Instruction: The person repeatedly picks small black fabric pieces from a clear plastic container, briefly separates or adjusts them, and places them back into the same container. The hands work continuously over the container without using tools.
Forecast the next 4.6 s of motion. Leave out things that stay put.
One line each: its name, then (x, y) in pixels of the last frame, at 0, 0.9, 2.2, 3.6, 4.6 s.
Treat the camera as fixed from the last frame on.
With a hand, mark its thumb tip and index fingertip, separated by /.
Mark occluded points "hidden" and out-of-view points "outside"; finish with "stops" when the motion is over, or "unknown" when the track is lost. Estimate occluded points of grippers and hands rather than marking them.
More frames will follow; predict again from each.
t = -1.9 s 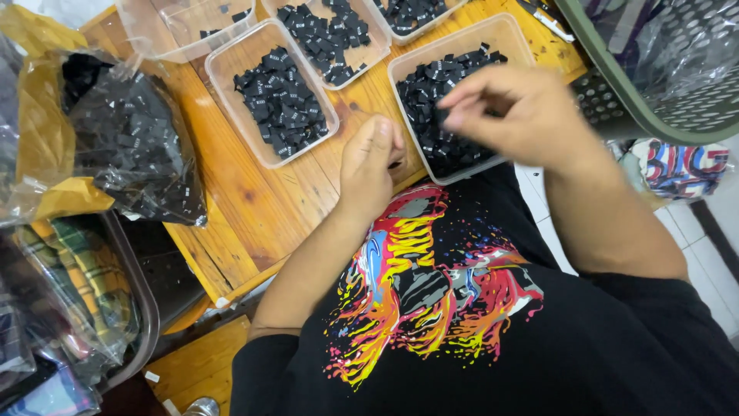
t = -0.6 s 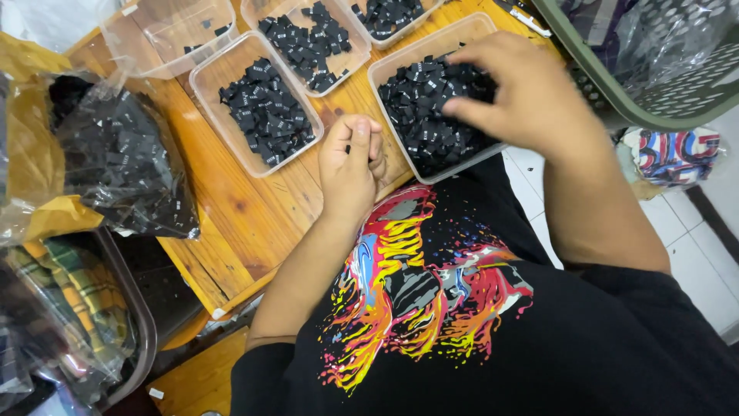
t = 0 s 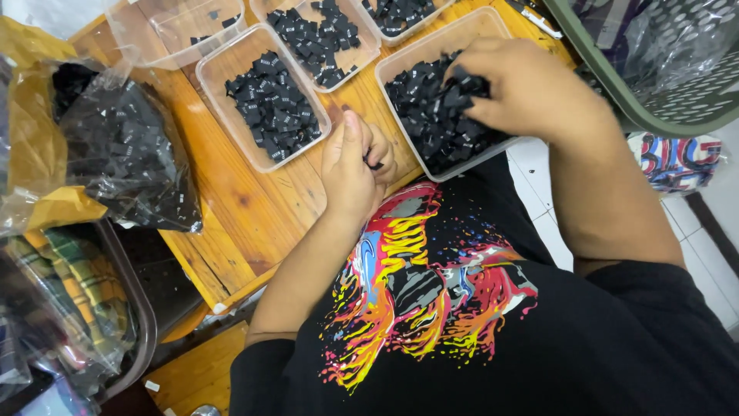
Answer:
small bunch of black fabric labels: (373, 162) (375, 163) (376, 161) (388, 154) (409, 178)
left hand: (347, 115)/(363, 155) (351, 117)/(365, 155) (355, 118)/(368, 157) (384, 129)/(383, 156) (411, 145)/(420, 164)
right hand: (460, 105)/(449, 84) (485, 69)/(475, 66) (470, 79)/(471, 77) (477, 86)/(477, 59) (420, 159)/(419, 147)

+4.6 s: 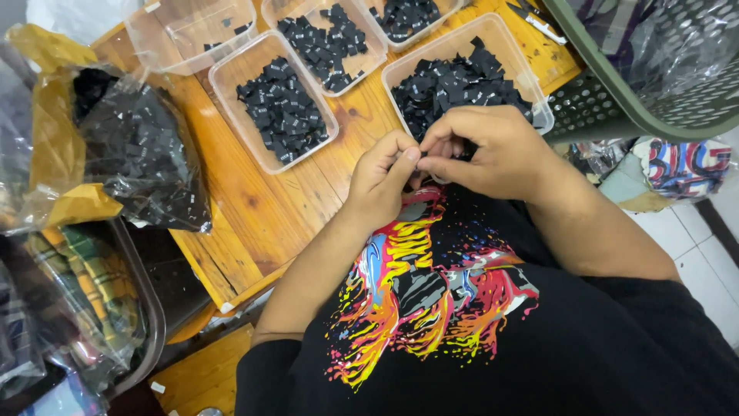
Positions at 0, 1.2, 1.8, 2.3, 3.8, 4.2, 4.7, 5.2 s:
small bunch of black fabric labels: (411, 179) (380, 162) (368, 158) (367, 159) (367, 158) (373, 158) (375, 161) (379, 152)
pile of black fabric labels: (457, 92) (457, 92) (457, 92) (439, 111) (439, 102) stops
single black fabric label: hidden hidden hidden hidden hidden hidden (463, 83) (412, 132)
left hand: (413, 147)/(422, 166) (386, 148)/(386, 144) (374, 145)/(372, 141) (374, 146)/(372, 142) (375, 147)/(373, 141) (378, 141)/(379, 140) (382, 146)/(384, 143) (406, 143)/(411, 138)
right hand: (422, 160)/(421, 149) (515, 51)/(526, 28) (465, 108)/(452, 77) (456, 99)/(459, 88) (465, 75)/(472, 72) (466, 71)/(467, 75) (462, 85)/(467, 90) (406, 128)/(410, 134)

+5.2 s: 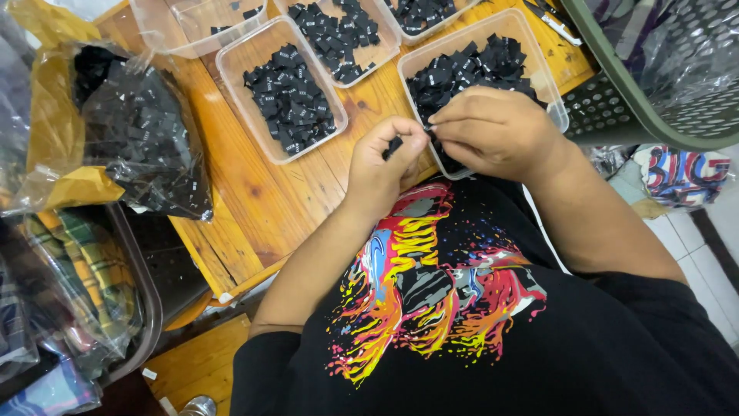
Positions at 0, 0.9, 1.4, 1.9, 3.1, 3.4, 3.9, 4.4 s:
small bunch of black fabric labels: (393, 148) (403, 166) (405, 164) (404, 164) (405, 163) (408, 165) (412, 156) (412, 156)
pile of black fabric labels: (468, 83) (468, 83) (468, 83) (468, 83) (468, 83) (468, 83) (468, 83) (456, 107)
left hand: (421, 140)/(426, 136) (403, 129)/(411, 149) (414, 135)/(427, 134) (409, 134)/(422, 139) (411, 136)/(422, 142) (415, 138)/(426, 142) (427, 142)/(435, 148) (428, 142)/(434, 150)
right hand: (424, 125)/(428, 132) (489, 69)/(482, 55) (460, 93)/(445, 68) (477, 76)/(469, 78) (471, 85)/(474, 74) (476, 77)/(475, 73) (456, 99)/(456, 88) (450, 110)/(452, 92)

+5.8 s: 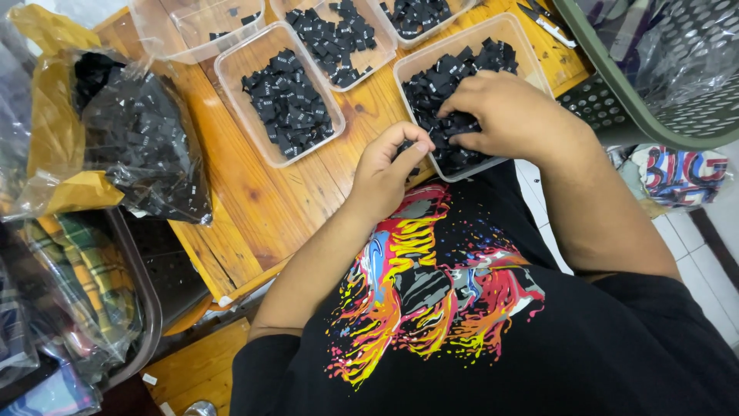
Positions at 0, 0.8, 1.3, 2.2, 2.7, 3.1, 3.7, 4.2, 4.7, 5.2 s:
right hand: (456, 143)/(443, 116) (472, 118)/(456, 101) (465, 112)/(459, 100) (458, 122)/(457, 92) (461, 149)/(454, 104) (474, 131)/(453, 100) (478, 119)/(464, 90) (474, 124)/(458, 97) (464, 131)/(451, 104) (456, 143)/(443, 104)

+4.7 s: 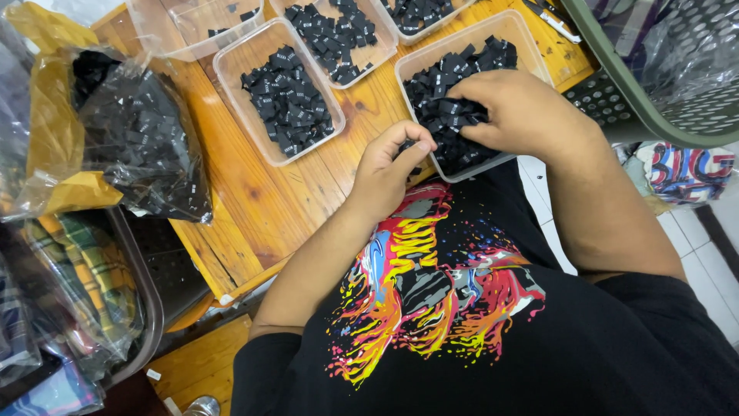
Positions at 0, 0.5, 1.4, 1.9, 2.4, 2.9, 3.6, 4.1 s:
small bunch of black fabric labels: (410, 155) (410, 155) (410, 155) (409, 154) (408, 155) (405, 166) (385, 163) (385, 164)
left hand: (426, 141)/(433, 148) (426, 142)/(432, 149) (425, 141)/(431, 149) (426, 141)/(432, 148) (426, 140)/(432, 150) (409, 134)/(420, 148) (366, 115)/(382, 152) (366, 117)/(381, 152)
right hand: (466, 128)/(453, 100) (458, 140)/(445, 101) (454, 123)/(448, 93) (447, 155)/(433, 94) (470, 134)/(451, 111) (502, 103)/(473, 76) (495, 95)/(474, 73) (464, 155)/(468, 120)

